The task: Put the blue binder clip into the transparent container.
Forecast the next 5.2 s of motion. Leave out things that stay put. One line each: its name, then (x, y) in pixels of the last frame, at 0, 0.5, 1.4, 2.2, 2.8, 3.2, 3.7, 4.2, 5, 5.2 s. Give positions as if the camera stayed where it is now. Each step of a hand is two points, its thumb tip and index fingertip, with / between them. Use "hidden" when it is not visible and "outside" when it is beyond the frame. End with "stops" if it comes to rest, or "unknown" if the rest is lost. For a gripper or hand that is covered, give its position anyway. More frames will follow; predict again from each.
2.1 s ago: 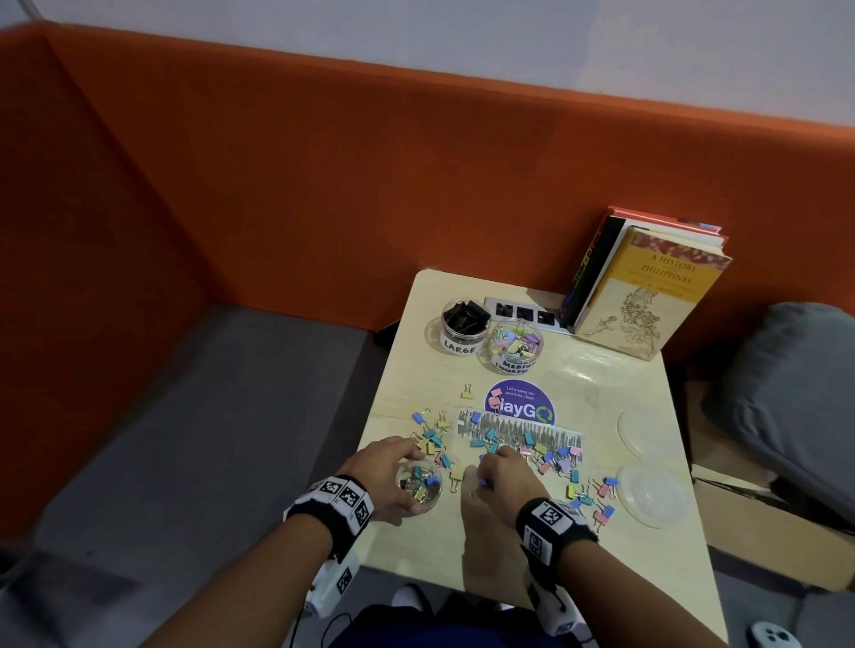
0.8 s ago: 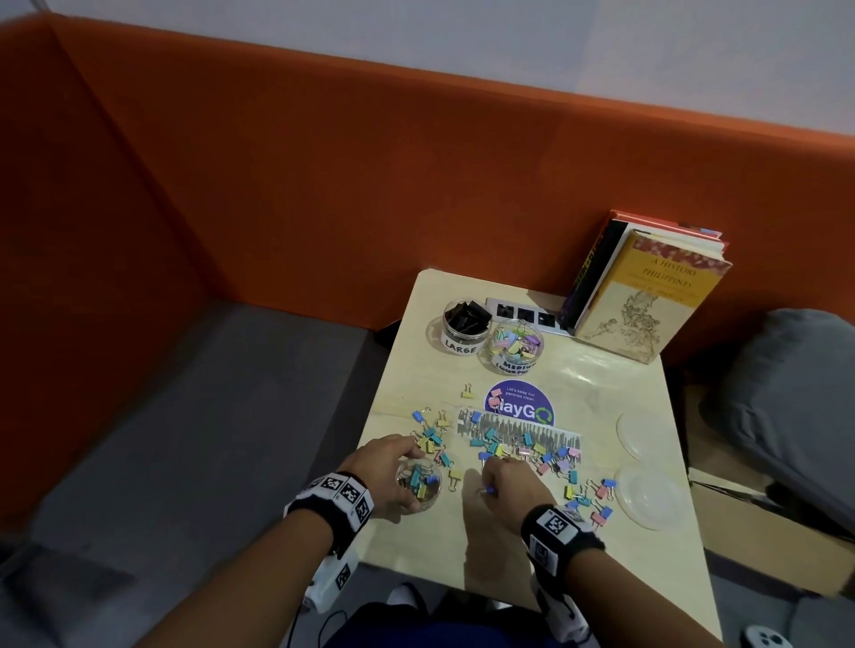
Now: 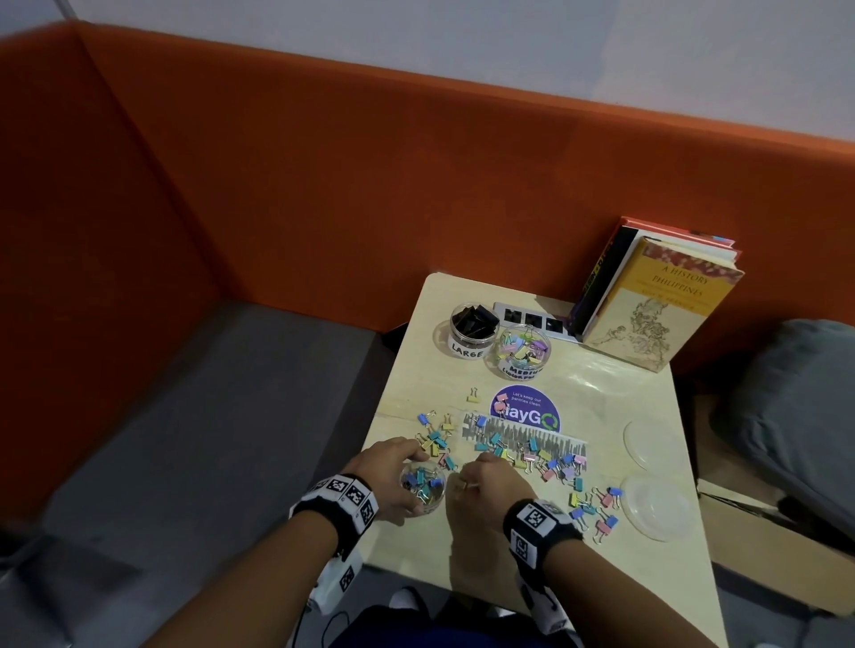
small transparent container: (422, 486) (422, 486) (423, 487) (452, 490) stops
blue binder clip: (576, 513) (576, 513) (576, 513) (576, 513) (576, 513) (561, 506) (549, 501) (520, 484) hidden hidden
left hand: (420, 506)/(424, 459) (420, 509)/(424, 461) (421, 510)/(424, 464) (450, 515)/(454, 467) stops
right hand: (463, 484)/(461, 479) (460, 487)/(458, 478) (531, 480)/(528, 487) (581, 508)/(583, 505) (551, 499)/(557, 510) (493, 474)/(499, 470) (545, 500)/(539, 490) (506, 480)/(515, 480) (578, 495)/(583, 493) (549, 495)/(544, 496)

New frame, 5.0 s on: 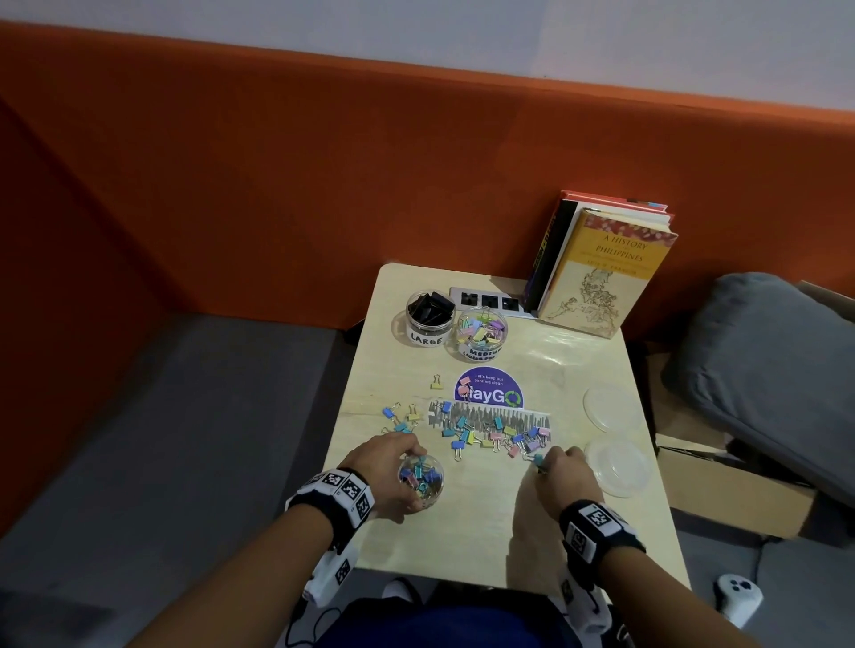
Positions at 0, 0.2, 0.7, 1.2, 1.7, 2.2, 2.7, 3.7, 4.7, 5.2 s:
teal binder clip: (538, 461) (525, 465) (489, 475) (489, 475) hidden hidden hidden hidden hidden hidden
yellow binder clip: hidden (507, 466) (467, 465) (467, 465) (467, 463) (466, 464) (466, 464) hidden hidden hidden
right hand: (544, 465)/(549, 463) (516, 470)/(512, 471) (513, 471)/(513, 474) (509, 476)/(510, 479) (471, 460)/(471, 458) (485, 468)/(487, 475) (491, 465)/(488, 459) (438, 456)/(434, 452) (468, 461)/(469, 459) (473, 454)/(458, 442)

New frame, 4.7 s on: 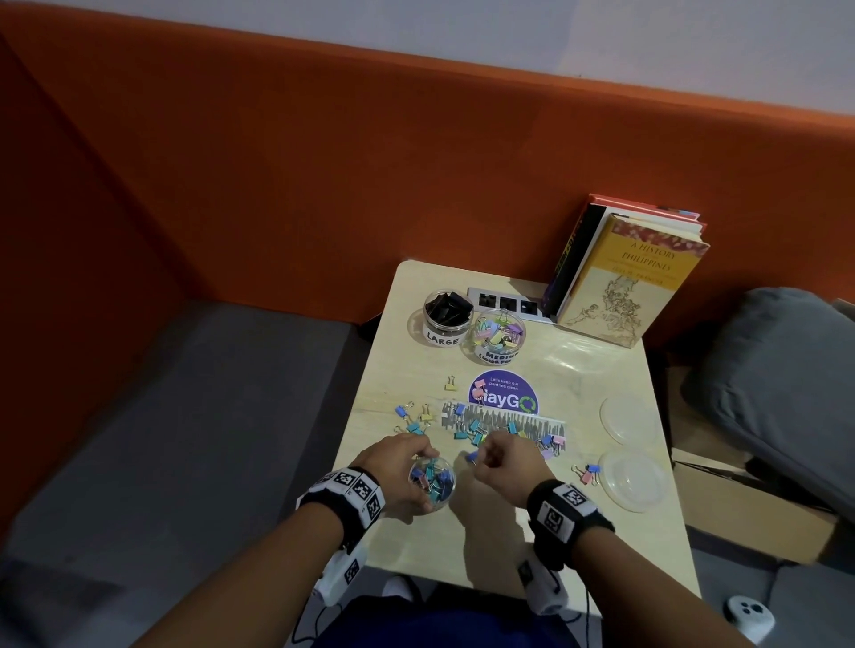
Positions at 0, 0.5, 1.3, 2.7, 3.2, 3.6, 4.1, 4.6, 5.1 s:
small transparent container: (432, 481) (431, 481) (430, 480) (430, 478) (448, 478) (472, 480) stops
left hand: (429, 509)/(432, 461) (431, 510)/(432, 460) (429, 510)/(432, 460) (432, 513)/(432, 463) (436, 506)/(440, 457) (392, 441)/(387, 437) (403, 449)/(413, 424) (392, 440)/(392, 429) (465, 447)/(473, 431)
right hand: (481, 466)/(482, 464) (485, 458)/(470, 446) (483, 448)/(482, 447) (444, 475)/(448, 463) (442, 511)/(442, 446) (469, 503)/(473, 455) stops

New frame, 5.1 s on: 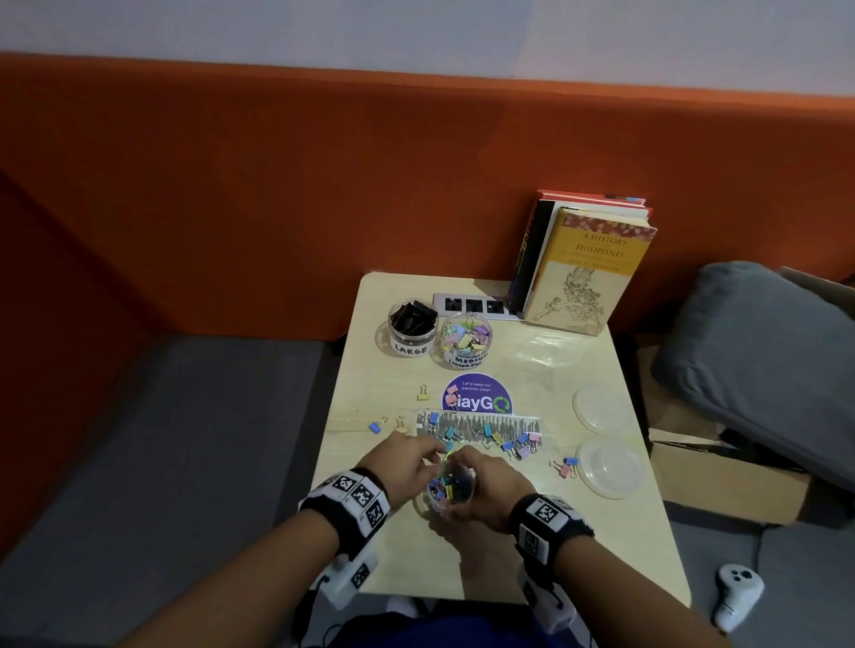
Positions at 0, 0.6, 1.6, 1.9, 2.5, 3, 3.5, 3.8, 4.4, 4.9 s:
teal binder clip: hidden hidden hidden hidden hidden hidden (377, 478) (417, 456) hidden hidden
left hand: (438, 458)/(445, 441) (396, 470)/(397, 455) (390, 470)/(398, 459) (398, 474)/(401, 454) (396, 467)/(398, 451) (402, 444)/(414, 436) (370, 472)/(374, 467) (414, 450)/(422, 443) (351, 450)/(381, 413) (367, 445)/(367, 443)

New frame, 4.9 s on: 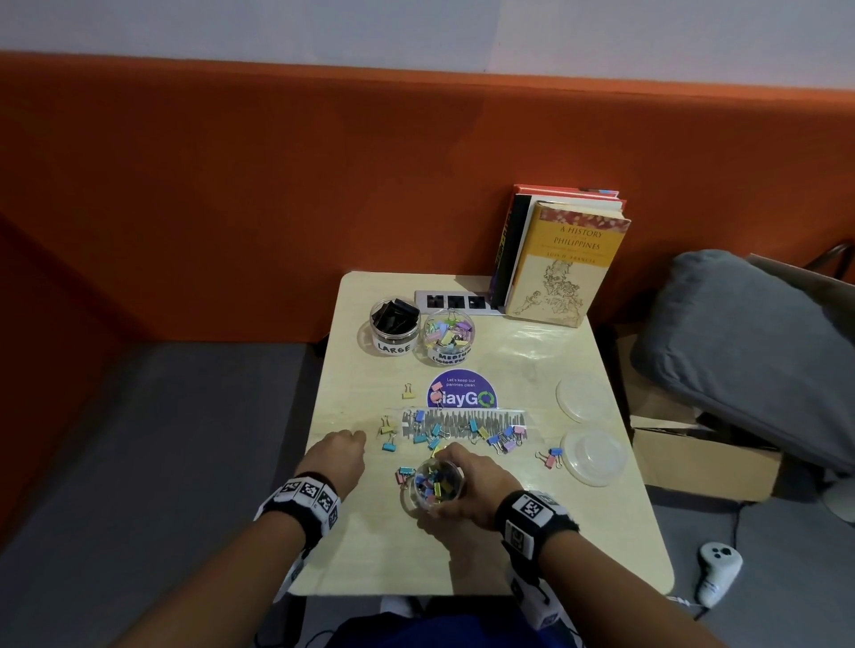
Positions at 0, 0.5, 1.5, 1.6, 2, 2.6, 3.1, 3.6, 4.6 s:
left hand: (353, 447)/(353, 445) (353, 452)/(362, 446) (439, 502)/(444, 444) (439, 502)/(442, 449) (441, 495)/(436, 446) (450, 506)/(446, 466) (456, 502)/(439, 450) stops
right hand: (431, 510)/(437, 462) (431, 510)/(438, 461) (465, 480)/(453, 442) (462, 456)/(454, 434) (467, 447)/(468, 449) (463, 471)/(456, 464) (488, 432)/(477, 438) (469, 456)/(470, 460) (508, 450)/(505, 442)

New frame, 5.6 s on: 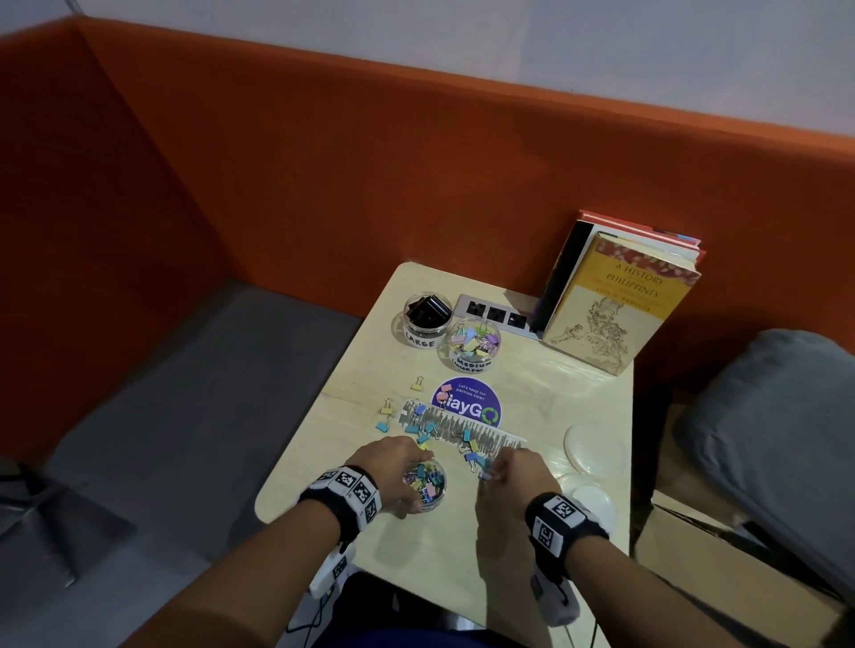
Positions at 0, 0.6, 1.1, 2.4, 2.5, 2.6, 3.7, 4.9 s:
teal binder clip: hidden hidden hidden (467, 434) (469, 453) (465, 460) (465, 435) hidden
left hand: (419, 506)/(427, 448) (420, 506)/(427, 448) (414, 504)/(427, 453) (422, 504)/(430, 448) (421, 504)/(429, 447) (421, 505)/(429, 447) (418, 506)/(427, 450) (416, 509)/(424, 467)
right hand: (488, 476)/(492, 477) (478, 484)/(479, 483) (464, 456)/(462, 453) (477, 447)/(473, 439) (477, 458)/(476, 442) (476, 463)/(478, 456) (475, 448)/(466, 449) (441, 468)/(443, 464)

